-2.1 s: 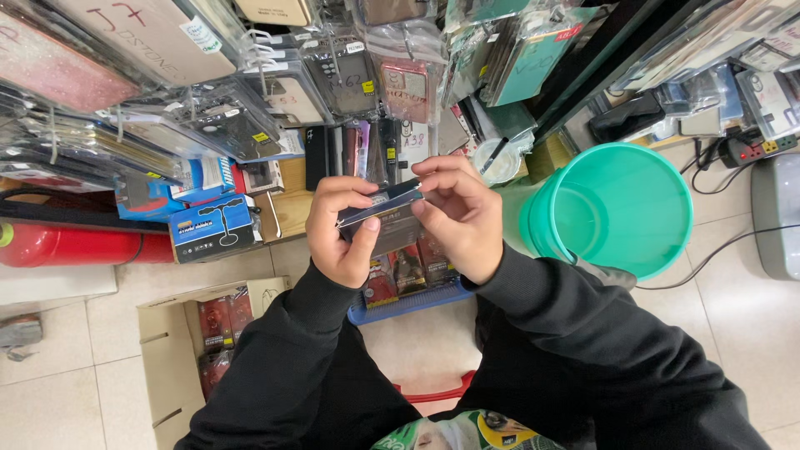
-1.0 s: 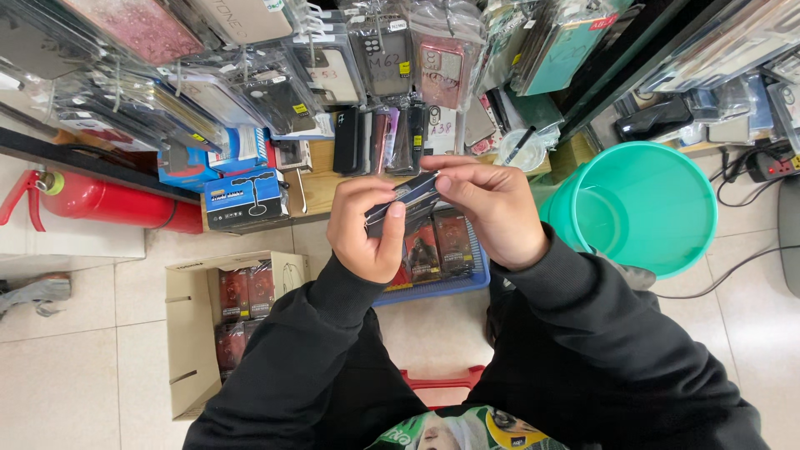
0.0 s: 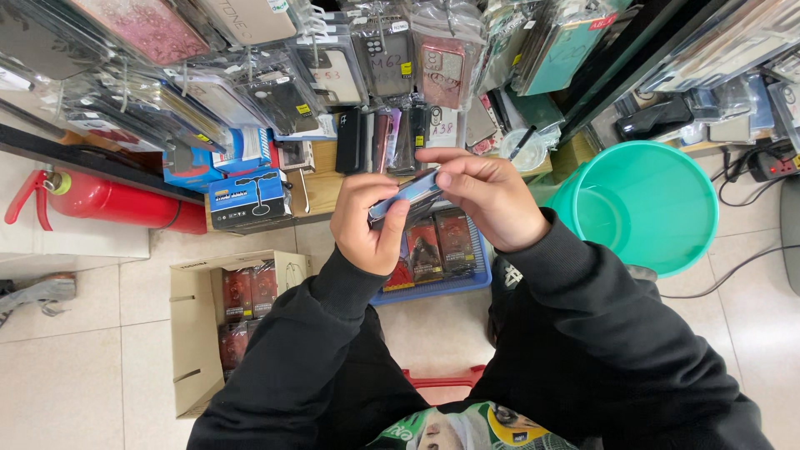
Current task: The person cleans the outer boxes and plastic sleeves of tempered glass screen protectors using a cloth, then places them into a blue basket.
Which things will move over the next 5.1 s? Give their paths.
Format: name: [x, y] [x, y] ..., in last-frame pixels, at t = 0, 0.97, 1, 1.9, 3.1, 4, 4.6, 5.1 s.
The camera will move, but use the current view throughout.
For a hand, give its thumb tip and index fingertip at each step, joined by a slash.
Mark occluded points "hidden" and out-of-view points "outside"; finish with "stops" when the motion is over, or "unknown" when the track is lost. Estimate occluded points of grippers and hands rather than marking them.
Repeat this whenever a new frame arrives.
dark blue screen protector box with cartoon print: [408, 202] [413, 214] [413, 214] [423, 223] [420, 220] [411, 237] [415, 213] [416, 213]
left hand: [401, 194]/[397, 193] [407, 180]/[393, 186] [409, 181]/[394, 187] [423, 204]/[417, 202] [412, 200]/[405, 204] [391, 200]/[380, 202] [398, 200]/[409, 189] [419, 206]/[414, 196]
right hand: [436, 177]/[434, 186] [433, 184]/[440, 180] [434, 184]/[441, 180] [451, 201]/[465, 194] [450, 204]/[456, 188] [424, 219]/[444, 185] [440, 197]/[450, 176] [441, 208]/[461, 193]

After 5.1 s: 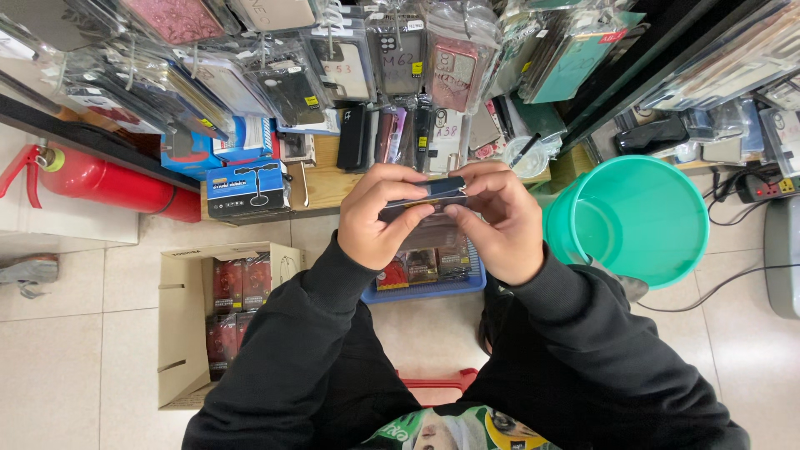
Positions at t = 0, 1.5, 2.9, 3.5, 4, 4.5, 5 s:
dark blue screen protector box with cartoon print: [426, 209] [207, 339] [288, 274] [287, 265] [287, 270] [290, 283] [285, 287]
left hand: [431, 201]/[427, 191] [183, 329]/[170, 312] [289, 273]/[274, 268] [298, 266]/[278, 259] [296, 267]/[282, 262] [292, 279]/[277, 280] [279, 283]/[268, 277]
right hand: [450, 206]/[472, 191] [571, 210]/[553, 197] [500, 249]/[492, 239] [479, 255]/[475, 245] [476, 259]/[467, 245] [475, 258]/[468, 246] [475, 266]/[462, 246]

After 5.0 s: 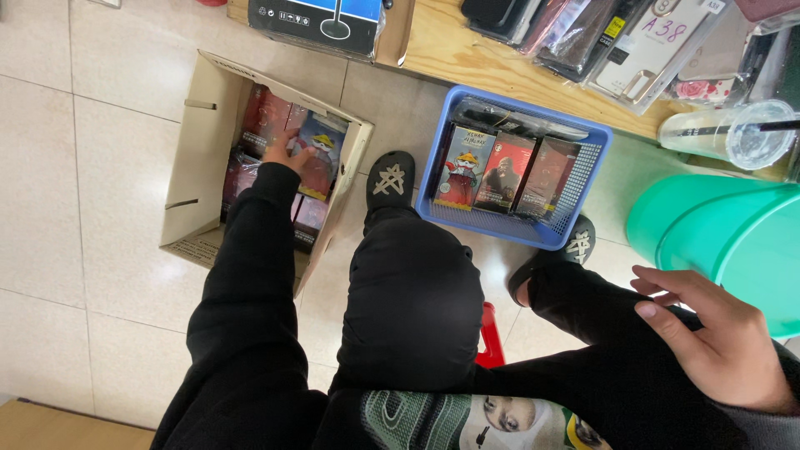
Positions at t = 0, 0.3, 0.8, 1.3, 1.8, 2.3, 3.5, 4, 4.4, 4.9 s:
dark blue screen protector box with cartoon print: [318, 155] [333, 146] [329, 154] [334, 137] hidden hidden hidden hidden hidden hidden
panda screen protector box marked XS Max: [464, 169] [464, 169] [464, 169] [464, 169] [464, 169] [450, 154] [624, 146] outside [734, 205] [662, 235]
grey cleaning cloth: hidden hidden hidden hidden [754, 322] [754, 322] [741, 327] outside outside outside
left hand: [313, 150]/[299, 133] [326, 151]/[321, 133] [331, 157]/[314, 134] [340, 164]/[328, 163] [475, 123]/[469, 113] [459, 177]/[427, 150] [636, 162]/[605, 134] [777, 199]/outside [755, 146]/[786, 126] [654, 129]/[695, 118]
right hand: [645, 311]/[637, 272] [636, 307]/[631, 270] [657, 319]/[653, 284] outside outside outside [732, 323]/[721, 319] outside outside outside

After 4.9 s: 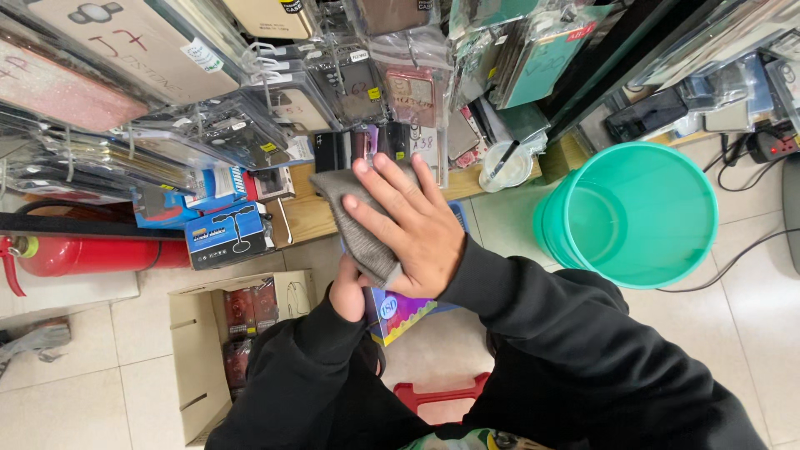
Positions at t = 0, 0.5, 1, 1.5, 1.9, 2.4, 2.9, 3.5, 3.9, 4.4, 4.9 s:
panda screen protector box marked XS Max: [394, 269] [311, 244] [395, 285] [405, 291] [410, 304] [387, 308] [381, 327] [390, 283] [397, 317] [400, 315] [383, 306]
grey cleaning cloth: [369, 219] [343, 306] [418, 226] [432, 251] [431, 257] [397, 280] [393, 295] [431, 245] [402, 274] [424, 260] [354, 266]
left hand: [317, 232]/[364, 208] [238, 240]/[306, 189] [383, 285]/[395, 218] [397, 336]/[410, 251] [405, 357]/[416, 263] [399, 326]/[392, 231] [398, 347]/[404, 268] [394, 342]/[387, 244] [405, 363]/[404, 272] [400, 358]/[406, 263] [341, 264]/[369, 217]
right hand: [358, 288]/[342, 197] [343, 385]/[316, 329] [435, 220]/[390, 183] [448, 264]/[395, 218] [447, 295]/[388, 248] [449, 340]/[382, 268] [455, 365]/[385, 301] [483, 272]/[417, 209] [446, 326]/[393, 258] [455, 267]/[405, 233] [379, 330]/[347, 256]

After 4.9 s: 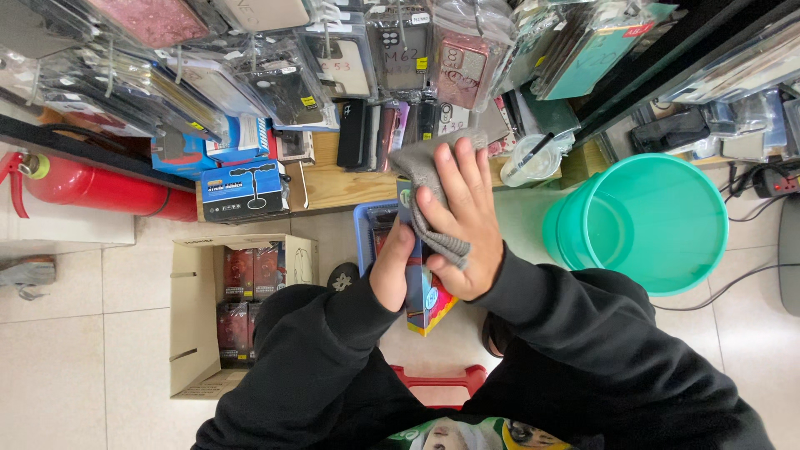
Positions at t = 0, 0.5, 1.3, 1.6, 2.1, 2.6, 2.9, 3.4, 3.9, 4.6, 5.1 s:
panda screen protector box marked XS Max: [425, 260] [354, 196] [395, 206] [321, 177] [436, 233] [326, 188] [436, 236] [401, 217] [408, 214] [305, 175] [363, 185]
grey cleaning cloth: [435, 194] [383, 268] [404, 241] [390, 256] [501, 173] [425, 261] [492, 178] [464, 227] [488, 190] [429, 240] [441, 236]
left hand: [387, 215]/[414, 176] [285, 176]/[365, 157] [317, 178]/[380, 159] [254, 158]/[294, 124] [403, 208]/[406, 171] [274, 194]/[265, 160] [396, 228]/[384, 183] [360, 207]/[346, 172] [377, 201]/[365, 165] [247, 198]/[240, 175] [388, 207]/[347, 165]
right hand: [434, 272]/[416, 193] [374, 348]/[341, 294] [385, 316]/[356, 257] [417, 306]/[370, 276] [522, 197]/[489, 129] [428, 310]/[408, 244] [495, 219]/[493, 148] [446, 223]/[431, 175] [540, 174]/[435, 118] [435, 223]/[404, 212] [466, 205]/[446, 191]

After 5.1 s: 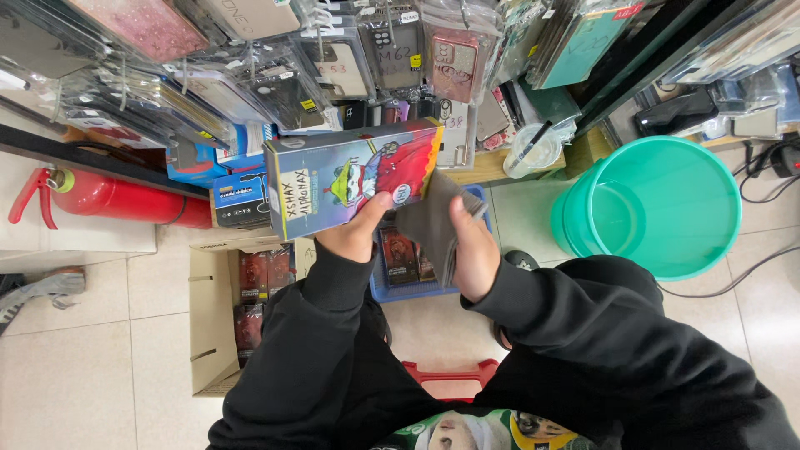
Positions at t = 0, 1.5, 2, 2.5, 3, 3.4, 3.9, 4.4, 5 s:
panda screen protector box marked XS Max: [355, 179] [377, 190] [356, 174] [399, 190] [398, 196] [382, 173] [365, 203] [410, 234] [425, 256]
grey cleaning cloth: [434, 225] [435, 232] [437, 225] [456, 196] [456, 208] [437, 246] [460, 184] [409, 232] [418, 197]
left hand: [379, 198]/[339, 160] [408, 205]/[355, 177] [386, 193]/[339, 161] [414, 212]/[396, 176] [408, 210]/[385, 172] [318, 166]/[326, 183] [319, 160]/[350, 141] [368, 170]/[399, 148] [387, 204]/[398, 176]
right hand: [455, 192]/[438, 182] [444, 196]/[426, 199] [457, 160]/[419, 171] [450, 170]/[430, 154] [422, 187]/[416, 188] [422, 195]/[416, 200] [471, 155]/[473, 170] [389, 307]/[373, 233] [404, 259]/[392, 183]

